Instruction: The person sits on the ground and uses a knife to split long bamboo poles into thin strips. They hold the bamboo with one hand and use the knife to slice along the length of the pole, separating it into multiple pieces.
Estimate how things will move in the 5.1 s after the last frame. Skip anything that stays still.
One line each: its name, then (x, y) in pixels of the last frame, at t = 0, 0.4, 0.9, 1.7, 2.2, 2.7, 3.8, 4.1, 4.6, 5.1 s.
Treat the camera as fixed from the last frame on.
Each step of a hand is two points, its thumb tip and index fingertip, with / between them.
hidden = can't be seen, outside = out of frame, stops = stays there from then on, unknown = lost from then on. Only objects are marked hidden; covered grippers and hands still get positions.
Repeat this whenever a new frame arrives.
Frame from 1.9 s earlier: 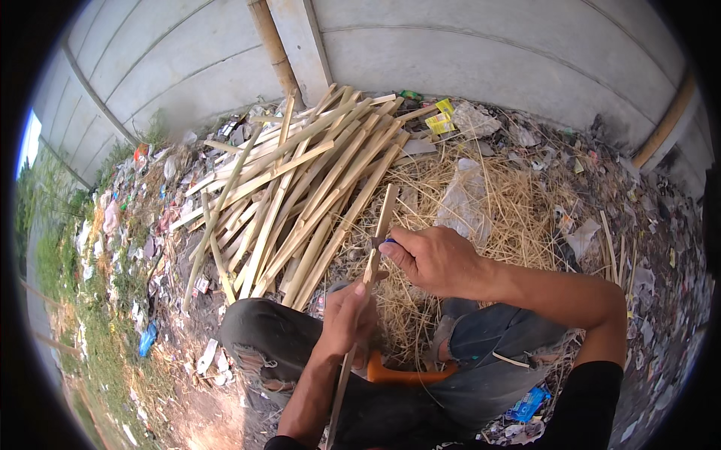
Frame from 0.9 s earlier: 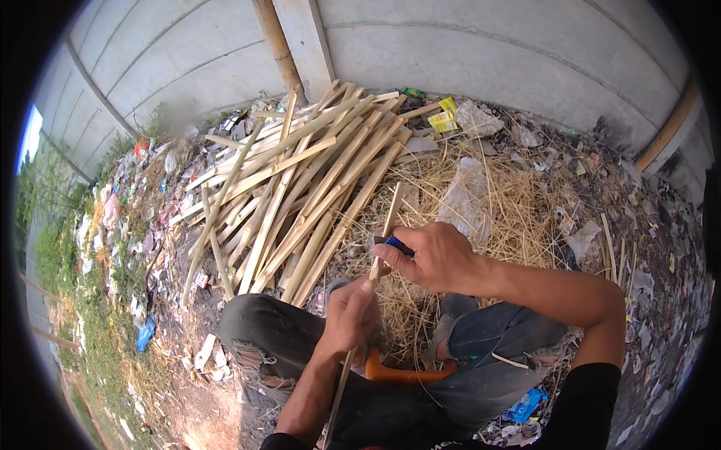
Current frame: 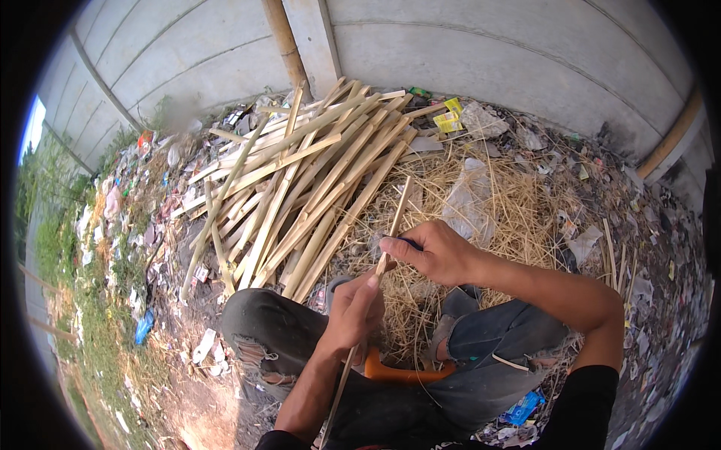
left hand: (372, 276)/(386, 293) (375, 278)/(384, 298) (374, 277)/(390, 286) (363, 271)/(381, 291) (366, 273)/(379, 294) (368, 272)/(376, 293) (371, 274)/(386, 279) (373, 273)/(388, 272) (373, 274)/(384, 263) (365, 272)/(387, 276)
right hand: (384, 249)/(404, 261) (381, 261)/(411, 269) (385, 261)/(416, 279) (390, 245)/(405, 246) (381, 251)/(394, 265) (377, 254)/(406, 269) (383, 254)/(412, 259) (384, 252)/(405, 267) (380, 261)/(409, 262) (397, 240)/(415, 257)

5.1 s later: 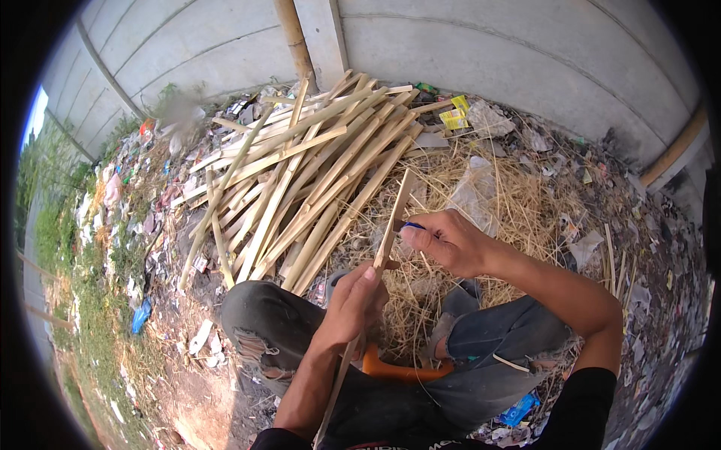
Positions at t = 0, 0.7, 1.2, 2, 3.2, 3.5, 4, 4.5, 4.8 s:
bamboo strip: (380, 261) (382, 254) (382, 252) (388, 255) (381, 249) (386, 268) (381, 272) (386, 293) (381, 273)
blue utility knife: (416, 226) (398, 272) (420, 286) (425, 282) (394, 261) (447, 191) (422, 240) (494, 137) (419, 243)
left hand: (369, 267)/(391, 272) (379, 277)/(388, 253) (386, 272)/(393, 264) (394, 280)/(392, 255) (389, 268)/(381, 283) (401, 275)/(386, 296) (404, 283)/(391, 287) (401, 315)/(387, 315) (399, 296)/(384, 297)
right hand: (405, 236)/(422, 254) (391, 288)/(398, 291) (394, 280)/(398, 295) (397, 279)/(414, 296) (391, 266)/(404, 279) (454, 170)/(455, 195) (407, 250)/(433, 255) (466, 143)/(484, 172) (404, 253)/(430, 256)

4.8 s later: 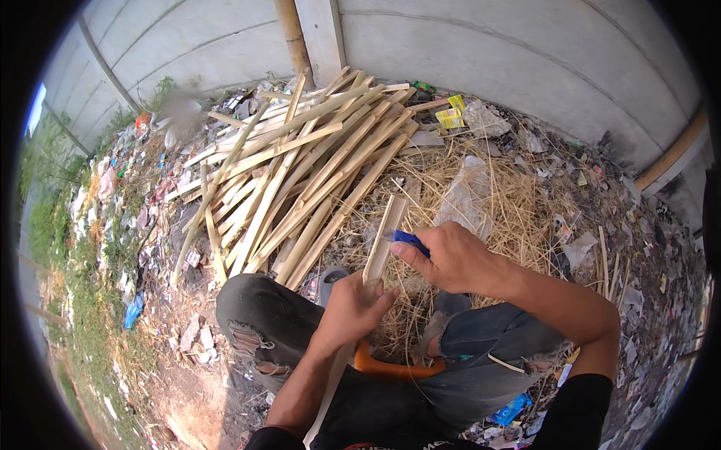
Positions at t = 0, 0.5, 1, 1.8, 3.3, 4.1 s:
bamboo strip: (373, 270) (380, 290) (379, 258) (366, 275) (372, 272) (376, 272)
blue utility knife: (411, 241) (487, 119) (386, 275) (404, 219) (436, 197) (424, 201)
left hand: (391, 294)/(375, 294) (390, 305)/(377, 307) (384, 298)/(374, 297) (384, 300)/(372, 301) (385, 288)/(387, 281) (380, 289)/(383, 262)
right hand: (396, 250)/(422, 254) (459, 139)/(475, 162) (379, 276)/(405, 268) (392, 232)/(418, 232) (417, 204)/(441, 217) (408, 206)/(431, 221)

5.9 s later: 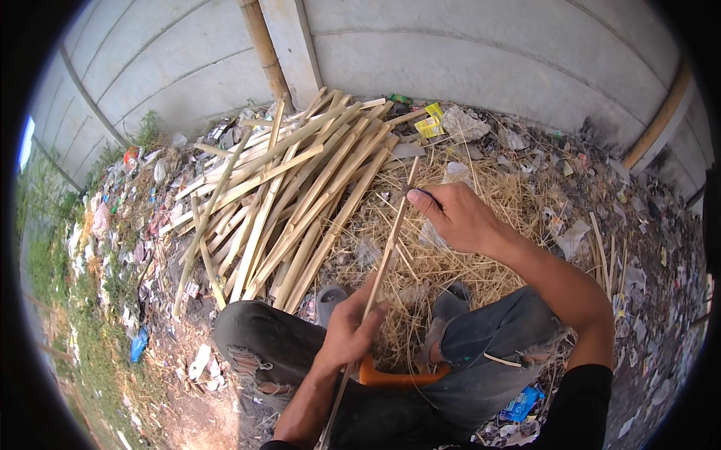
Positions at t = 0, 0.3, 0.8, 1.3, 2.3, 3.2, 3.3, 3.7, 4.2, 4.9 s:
bamboo strip: (377, 281) (372, 281) (367, 283) (364, 279) (364, 268) (374, 290) (381, 283) (376, 261) (366, 258) (368, 260)
blue utility knife: (424, 193) (412, 203) (399, 236) (398, 223) (401, 295) (408, 207) (431, 177) (405, 299) (399, 304) (409, 297)
left hand: (383, 307)/(378, 275) (382, 305)/(372, 272) (375, 305)/(368, 270) (371, 310)/(368, 268) (375, 296)/(372, 259) (393, 312)/(390, 274) (392, 314)/(391, 278) (385, 312)/(380, 269) (372, 299)/(372, 292) (375, 298)/(378, 275)
right hand: (409, 195)/(429, 211) (401, 207)/(416, 222) (380, 244)/(409, 251) (400, 229)/(408, 241) (378, 291)/(389, 315) (382, 226)/(400, 236) (401, 196)/(413, 213) (384, 292)/(405, 315) (372, 295)/(400, 321) (378, 286)/(413, 314)

